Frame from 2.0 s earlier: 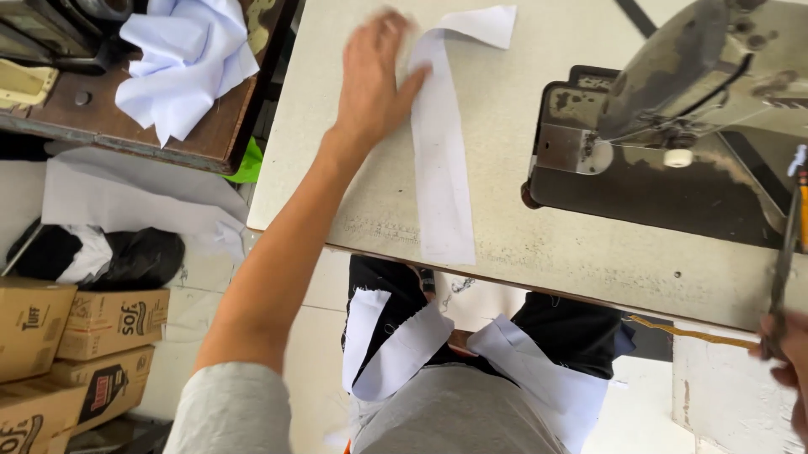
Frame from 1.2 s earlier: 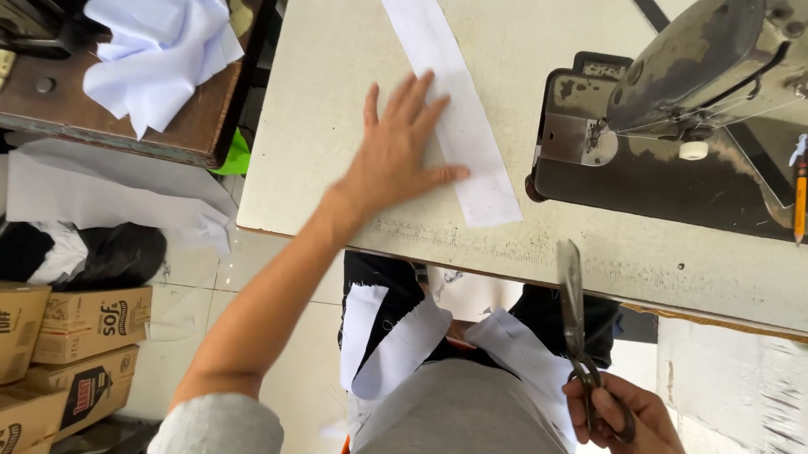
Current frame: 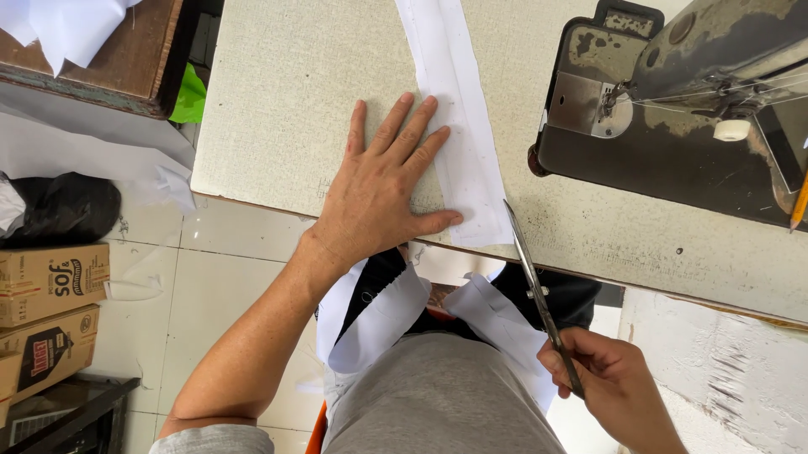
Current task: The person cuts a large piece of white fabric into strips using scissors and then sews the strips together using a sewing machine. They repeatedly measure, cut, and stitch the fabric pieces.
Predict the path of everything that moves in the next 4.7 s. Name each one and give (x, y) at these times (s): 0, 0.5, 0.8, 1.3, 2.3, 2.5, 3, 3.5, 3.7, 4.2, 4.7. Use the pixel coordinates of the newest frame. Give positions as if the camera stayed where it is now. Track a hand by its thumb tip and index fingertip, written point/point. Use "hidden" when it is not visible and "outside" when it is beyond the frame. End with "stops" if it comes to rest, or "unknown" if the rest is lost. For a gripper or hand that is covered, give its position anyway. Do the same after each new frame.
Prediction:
long white fabric strip: (457, 107) (455, 114) (455, 112) (451, 114) (439, 106) (436, 107) (441, 109) (439, 106) (442, 109) (447, 114) (452, 121)
metal tailor's scissors: (539, 296) (527, 289) (533, 288) (525, 274) (532, 276) (526, 268) (530, 273) (528, 263) (524, 253) (526, 251) (526, 245)
left hand: (463, 216)/(445, 129) (465, 230)/(447, 141) (464, 231)/(446, 142) (466, 240)/(445, 152) (451, 203)/(432, 158) (454, 210)/(432, 154) (457, 207)/(430, 148) (454, 199)/(429, 159) (458, 206)/(432, 145) (461, 209)/(436, 148) (464, 207)/(439, 148)
right hand: (556, 366)/(556, 380) (536, 353)/(546, 371) (532, 353)/(538, 368) (516, 337)/(527, 347) (507, 331)/(552, 360) (496, 322)/(535, 342) (502, 328)/(552, 349) (498, 316)/(553, 339) (492, 308)/(564, 325) (492, 304)/(565, 323) (492, 299)/(561, 318)

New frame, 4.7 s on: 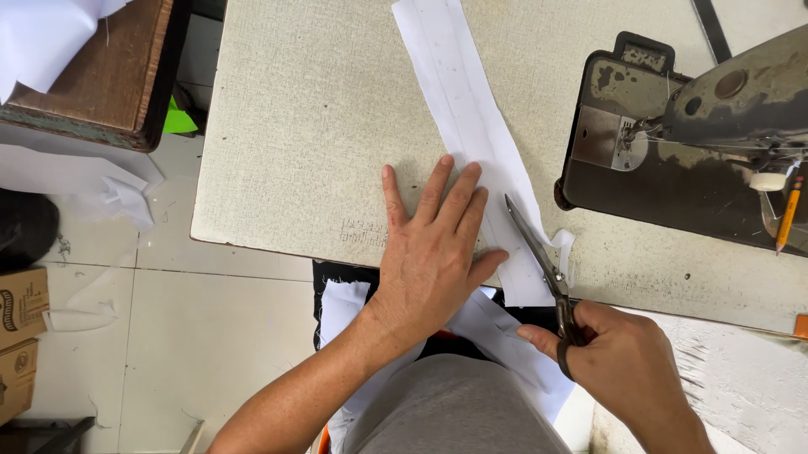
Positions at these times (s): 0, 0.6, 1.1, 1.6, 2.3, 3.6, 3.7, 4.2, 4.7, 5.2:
long white fabric strip: (495, 164) (497, 173) (499, 180) (503, 189) (499, 191) (489, 194) stops
metal tailor's scissors: (555, 280) (558, 273) (558, 269) (558, 266) (547, 249) (545, 250) (547, 252) (538, 234) (531, 216) (532, 206)
left hand: (506, 251)/(482, 192) (501, 234)/(481, 198) (503, 228)/(478, 200) (502, 225)/(481, 193) (501, 230)/(478, 178) (491, 223)/(464, 160) stops
right hand: (524, 336)/(598, 355) (528, 327)/(595, 355) (529, 324)/(593, 352) (529, 321)/(593, 348) (513, 307)/(594, 324) (510, 304)/(577, 323) (514, 305)/(581, 328) (501, 290)/(577, 310) (496, 274)/(570, 292) (498, 262)/(569, 281)

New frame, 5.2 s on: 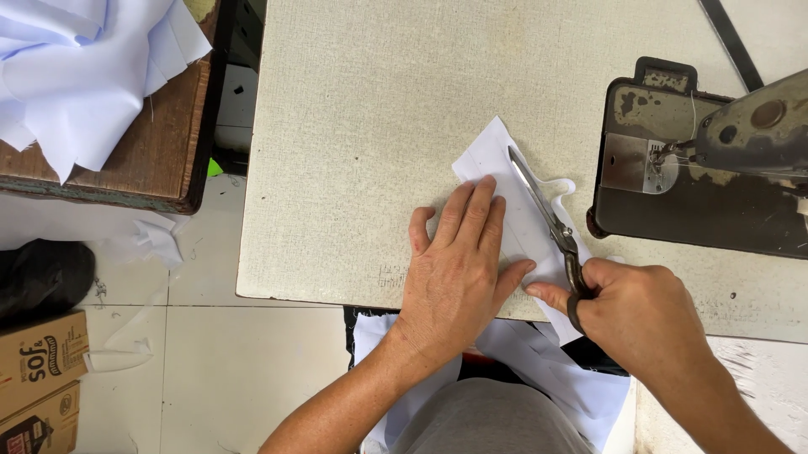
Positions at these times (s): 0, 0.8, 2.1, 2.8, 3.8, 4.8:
long white fabric strip: (523, 232) (528, 232) (543, 203) (584, 223) (548, 209) (646, 269)
metal tailor's scissors: (563, 235) (557, 212) (769, 411) (745, 221) (762, 214) (762, 214)
left hand: (530, 260)/(496, 200) (524, 257)/(499, 202) (549, 121)/(554, 68) (573, 301)/(578, 258) (590, 125)/(586, 67) (653, 274)/(654, 232)
right hand: (534, 295)/(611, 312) (521, 279)/(613, 283) (719, 437)/outside (751, 288)/(762, 276) (689, 149)/(710, 135) (725, 125)/(741, 114)

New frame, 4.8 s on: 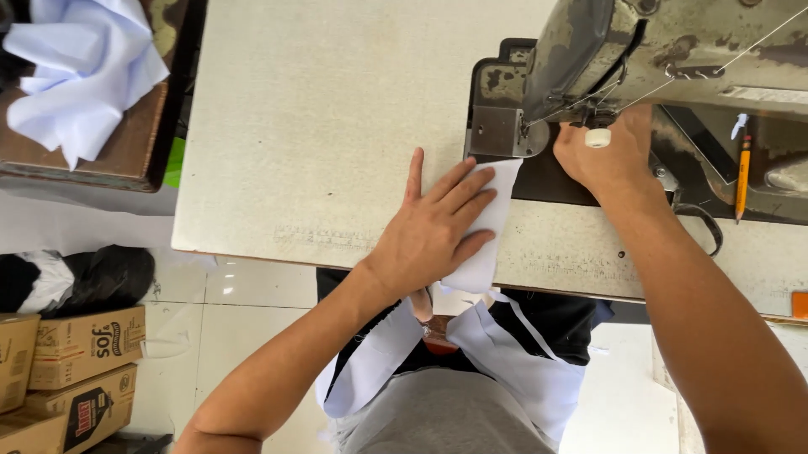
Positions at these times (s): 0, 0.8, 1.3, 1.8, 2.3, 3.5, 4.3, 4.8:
long white fabric strip: (487, 227) (496, 231) (498, 231) (504, 231) (497, 228) (506, 196) (507, 181) (508, 170)
left hand: (491, 231)/(492, 193) (510, 203)/(501, 161) (516, 203)/(503, 159) (521, 205)/(504, 159) (498, 272)/(487, 233) (509, 243)/(498, 199) stops
right hand: (618, 101)/(622, 87) (588, 140)/(572, 145) (572, 104)/(562, 119) (534, 205)/(540, 167) (494, 315)/(502, 283) (498, 285)/(510, 253) (498, 280)/(512, 248) (497, 278)/(510, 247)

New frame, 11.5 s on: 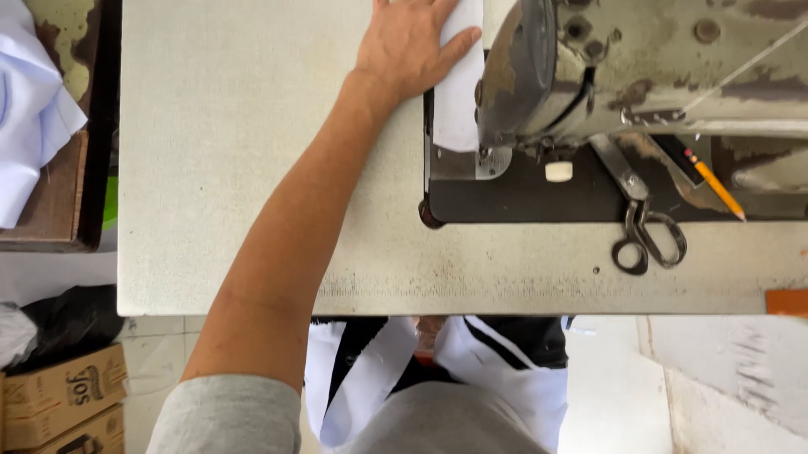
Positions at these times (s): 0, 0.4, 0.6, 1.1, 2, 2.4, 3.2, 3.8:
long white fabric strip: hidden (310, 71) (229, 119) (216, 176) (316, 229) (324, 265) (318, 278) (319, 279)
metal tailor's scissors: (634, 189) (634, 189) (612, 217) (387, 330) (561, 335) (444, 399) (435, 371) (440, 379)

